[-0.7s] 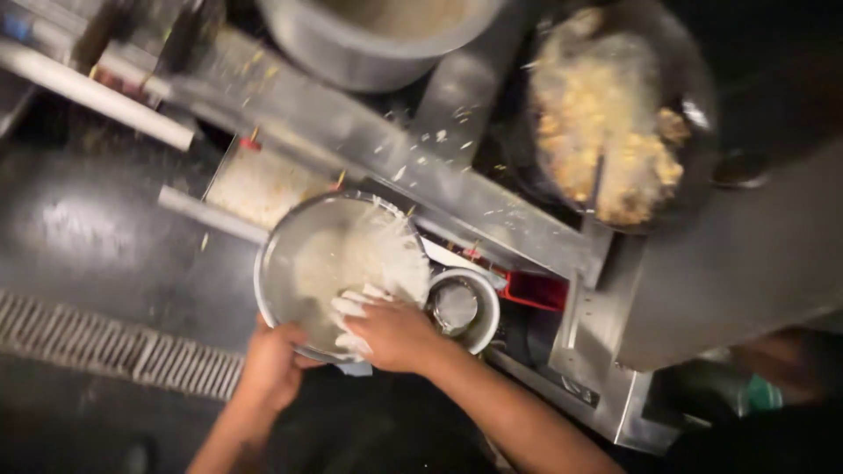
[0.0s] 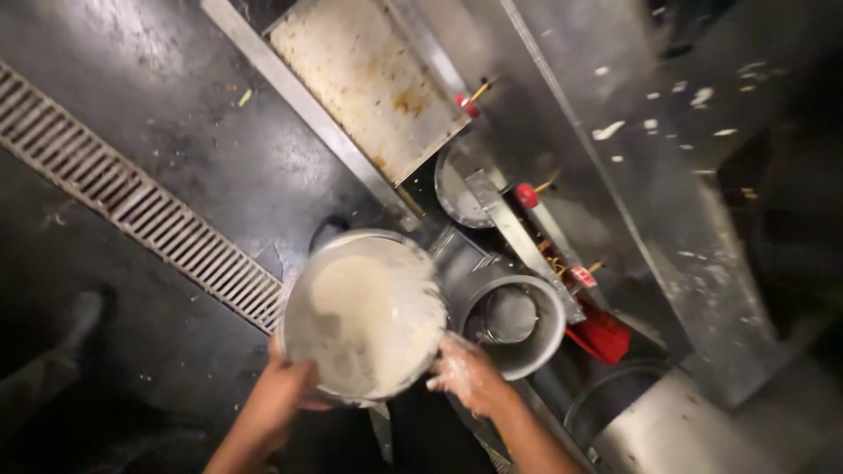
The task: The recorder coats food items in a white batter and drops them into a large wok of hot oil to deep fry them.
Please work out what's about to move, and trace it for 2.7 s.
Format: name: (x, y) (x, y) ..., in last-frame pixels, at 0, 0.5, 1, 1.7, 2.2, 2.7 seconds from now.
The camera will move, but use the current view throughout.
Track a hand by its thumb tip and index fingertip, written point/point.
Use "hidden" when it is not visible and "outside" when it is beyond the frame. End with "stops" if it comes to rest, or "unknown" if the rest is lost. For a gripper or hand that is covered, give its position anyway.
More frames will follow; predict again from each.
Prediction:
metal bowl of white batter: (362, 316) (407, 290) (374, 288) (493, 230) (487, 245) (488, 242)
stained steel drip tray: (356, 86) (356, 86) (356, 86) (356, 86) (356, 86) (323, 130)
left hand: (317, 358)/(300, 331) (327, 349)/(317, 332) (348, 307)/(345, 289) (394, 247)/(396, 237) (419, 240)/(421, 228) (306, 188)/(325, 177)
right hand: (441, 341)/(432, 332) (417, 326)/(420, 326) (392, 326)/(393, 326) (478, 270)/(467, 268) (469, 273)/(466, 280) (472, 276)/(455, 273)

